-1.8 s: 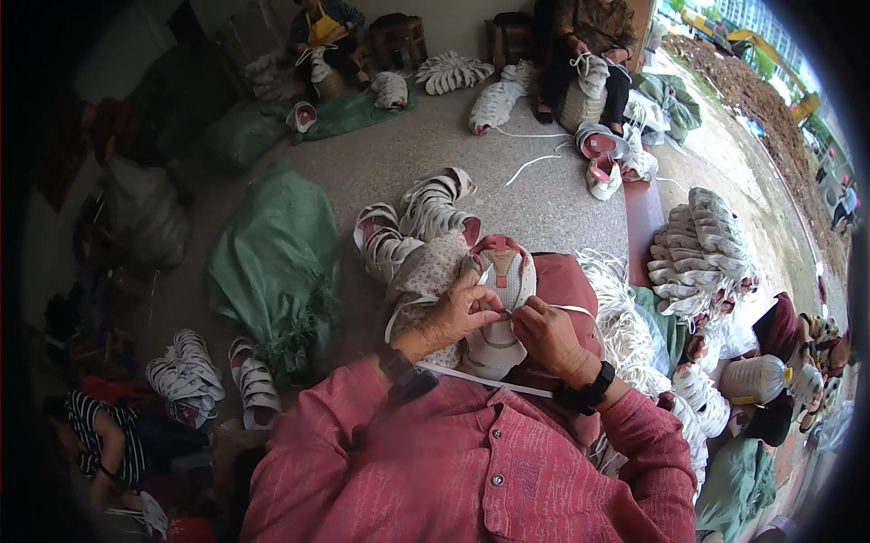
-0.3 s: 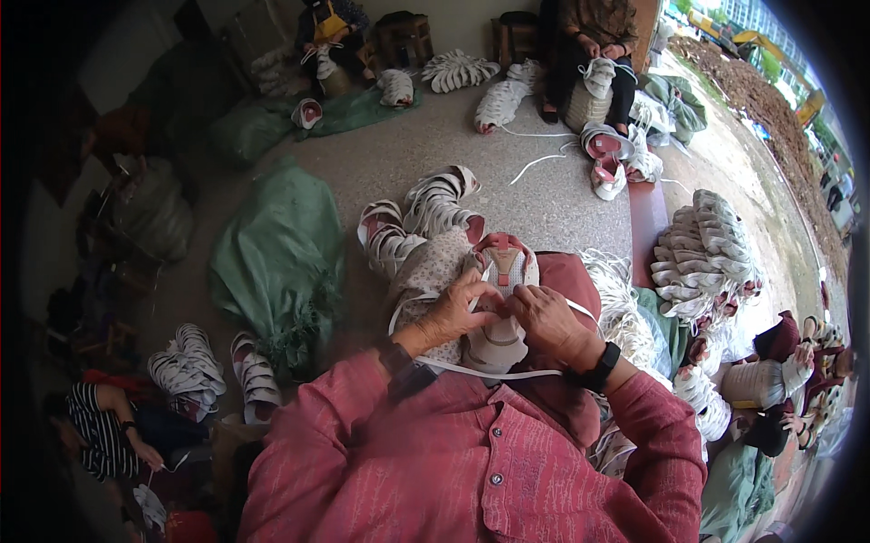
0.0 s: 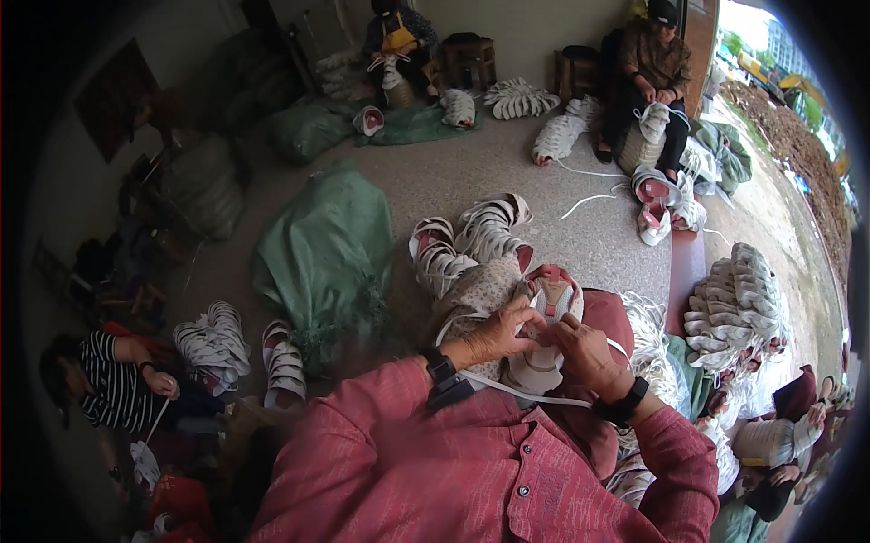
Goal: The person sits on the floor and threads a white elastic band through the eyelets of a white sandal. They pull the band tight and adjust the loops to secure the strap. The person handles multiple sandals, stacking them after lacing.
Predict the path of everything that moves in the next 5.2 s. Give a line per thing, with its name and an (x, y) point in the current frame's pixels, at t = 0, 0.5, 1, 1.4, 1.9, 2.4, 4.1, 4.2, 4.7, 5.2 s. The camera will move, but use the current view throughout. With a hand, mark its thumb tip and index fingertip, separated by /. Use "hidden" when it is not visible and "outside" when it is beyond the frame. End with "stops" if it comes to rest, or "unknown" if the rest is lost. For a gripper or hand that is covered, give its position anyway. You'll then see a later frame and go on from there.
flat white shoelace: (517, 392) (524, 392) (522, 392) (523, 391) (525, 392) (527, 393) (536, 334) (532, 334) (546, 335) (533, 334)
left hand: (538, 347)/(543, 328) (541, 349)/(539, 338) (540, 347)/(537, 335) (538, 348)/(538, 334) (538, 348)/(541, 332) (538, 345)/(535, 334) (362, 305)/(364, 319) (271, 298)/(278, 297) (217, 337)/(228, 327) (410, 272)/(419, 268)
right hand: (560, 350)/(550, 333) (557, 344)/(554, 336) (560, 342)/(559, 337) (557, 341)/(557, 332) (557, 344)/(555, 339) (553, 342)/(552, 334) (754, 434)/(755, 418) (743, 421)/(743, 404) (734, 422)/(733, 407) (726, 426)/(726, 420)

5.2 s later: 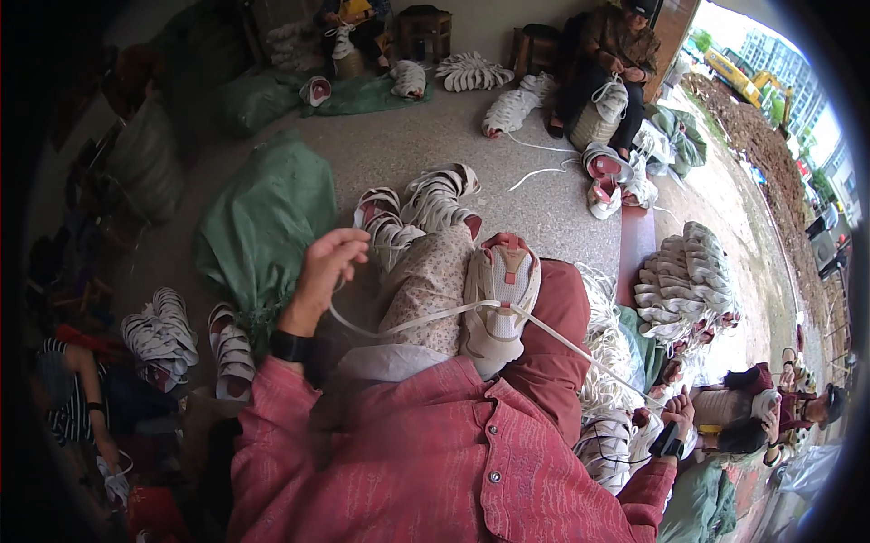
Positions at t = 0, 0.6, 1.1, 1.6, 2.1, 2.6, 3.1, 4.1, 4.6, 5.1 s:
flat white shoelace: (492, 304) (496, 306) (517, 310) (517, 314) (536, 311) (543, 320) (530, 322) (492, 306) (515, 327) (515, 324)
left hand: (362, 247)/(371, 243) (484, 307)/(472, 307) (506, 293)/(510, 287) (514, 301)/(517, 301) (525, 305)/(530, 300) (528, 300)/(528, 293) (522, 302)/(528, 297) (462, 259)/(469, 238) (486, 305)/(480, 307) (483, 300)/(472, 305)
right hand: (699, 392)/(699, 386) (535, 312)/(537, 314) (530, 317)/(532, 319) (525, 317)/(531, 325) (534, 305)/(537, 280) (535, 319)/(536, 305) (535, 314)/(536, 304) (518, 305)/(520, 300) (559, 311)/(555, 316) (550, 317)/(549, 324)

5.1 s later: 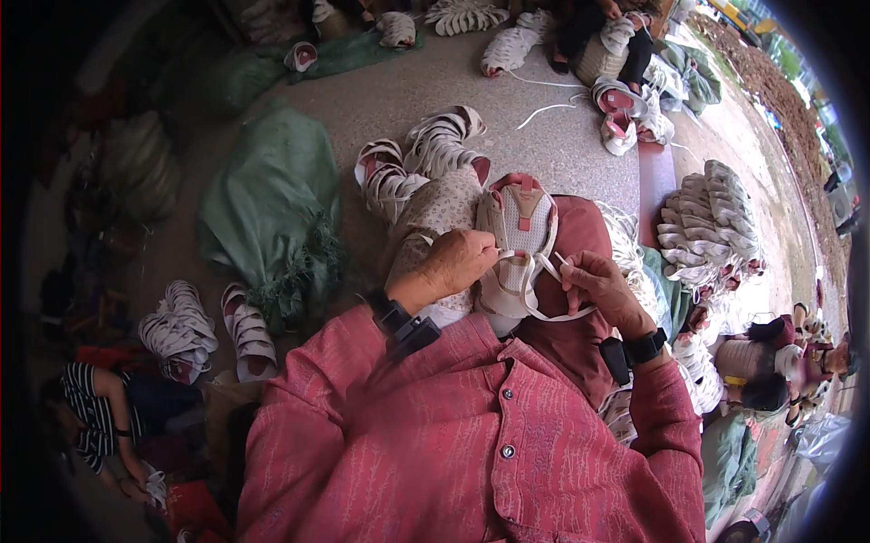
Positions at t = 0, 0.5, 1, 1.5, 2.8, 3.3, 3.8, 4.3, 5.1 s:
flat white shoelace: (530, 274) (528, 277) (538, 264) (532, 269) (541, 264) (559, 270) (541, 244) (531, 245) (517, 248)
left hand: (493, 248)/(481, 255) (495, 249)/(483, 251) (503, 250)/(513, 227) (495, 256)/(498, 238) (518, 256)/(504, 245) (559, 207)/(548, 213) (543, 185)/(546, 202) (534, 180)/(544, 195) (504, 187)/(512, 200)
right hand: (568, 266)/(567, 273) (571, 264)/(567, 273) (560, 250)/(562, 247) (517, 237)/(516, 230) (563, 181)/(561, 180) (571, 184)/(568, 184) (539, 169)/(544, 173) (551, 157)/(541, 149) (515, 185)/(508, 188)

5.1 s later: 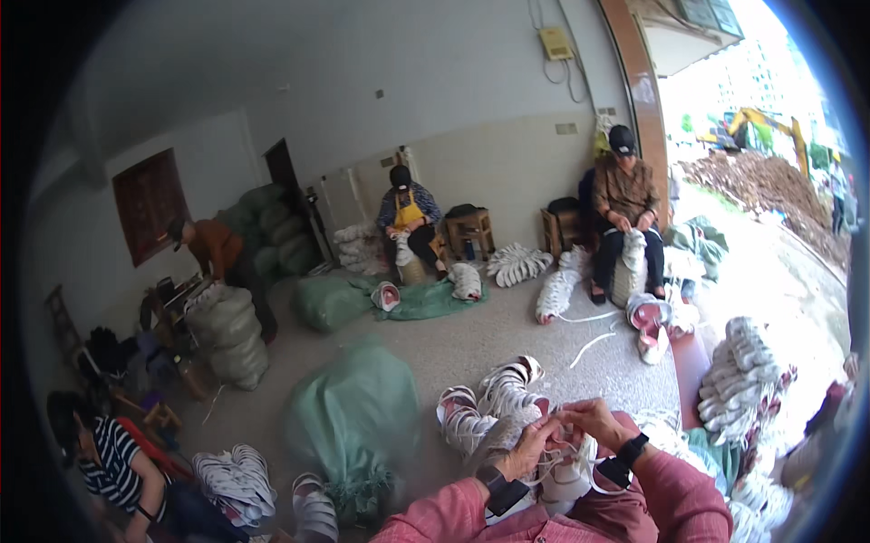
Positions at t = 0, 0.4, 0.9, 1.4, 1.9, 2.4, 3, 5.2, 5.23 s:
flat white shoelace: (571, 456) (581, 463) (570, 451) (575, 457) (611, 403) (615, 417) (586, 445) (600, 422) (601, 422)
left hand: (559, 416)/(566, 424) (562, 423)/(566, 433) (566, 441)/(565, 432) (565, 514)/(576, 486) (569, 510)/(570, 489) (552, 459)/(561, 455) (562, 464)/(564, 459) (551, 456)/(558, 447) (550, 458)/(558, 449)
right hand: (566, 413)/(562, 416) (563, 421)/(558, 417) (572, 393)/(568, 399) (593, 357)/(599, 368) (666, 288)/(668, 297) (702, 223)/(704, 226) (573, 419)/(573, 416) (572, 451)/(577, 447) (572, 451)/(576, 447)

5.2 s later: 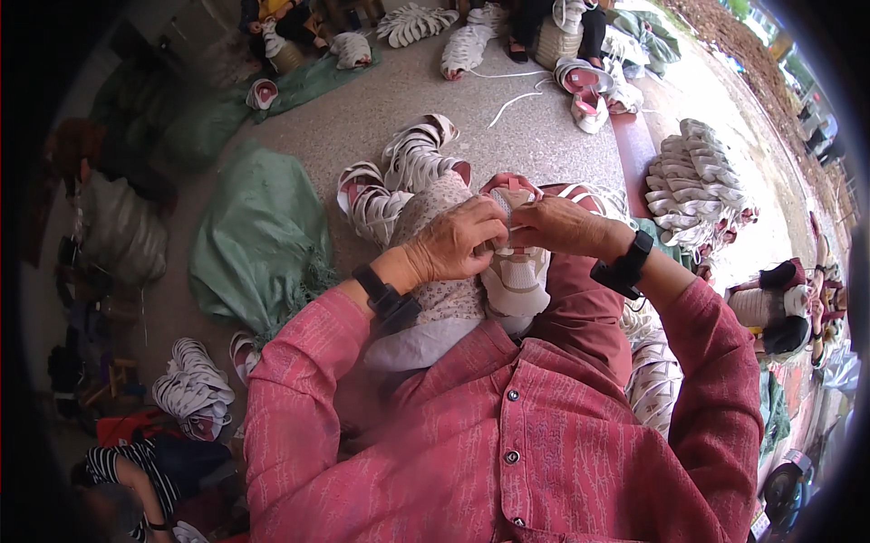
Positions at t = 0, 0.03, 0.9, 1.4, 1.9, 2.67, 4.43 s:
flat white shoelace: (555, 201) (555, 201) (539, 225) (578, 189) (414, 95) hidden (551, 129)
left hand: (489, 250)/(498, 238) (489, 253)/(500, 241) (492, 261)/(495, 225) (519, 273)/(504, 234) (536, 265)/(539, 206) (544, 244)/(557, 231) (520, 253)/(514, 245)
right hand: (518, 241)/(522, 234) (517, 241)/(520, 234) (532, 200)/(527, 189) outside unknown

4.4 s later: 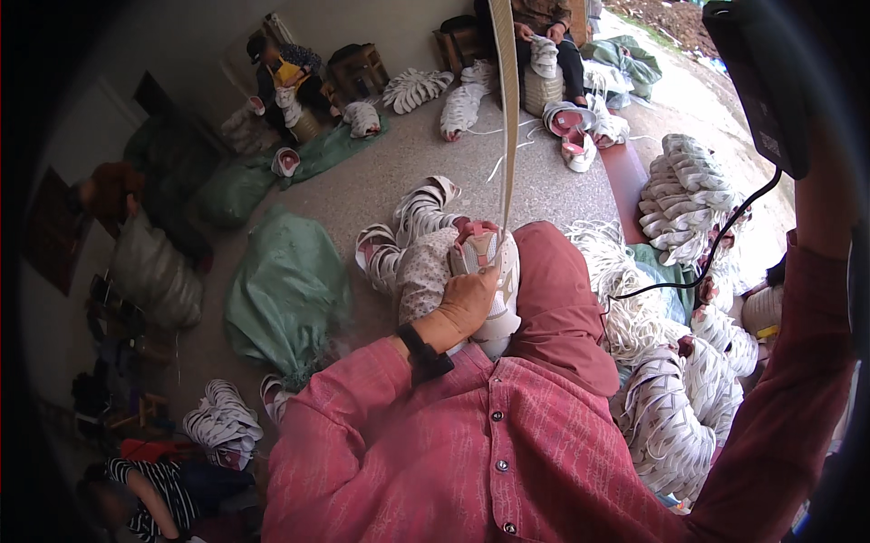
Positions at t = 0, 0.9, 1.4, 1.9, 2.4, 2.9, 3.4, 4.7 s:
flat white shoelace: (508, 176) (508, 192) (495, 255) (494, 257) (481, 251) (479, 250) stops
left hand: (495, 286)/(491, 281) (506, 275)/(508, 255) (495, 239)/(497, 236) (483, 225)/(484, 229) (477, 293)/(474, 286) (475, 291)/(472, 285) (469, 296)/(468, 285) (480, 294)/(482, 288)

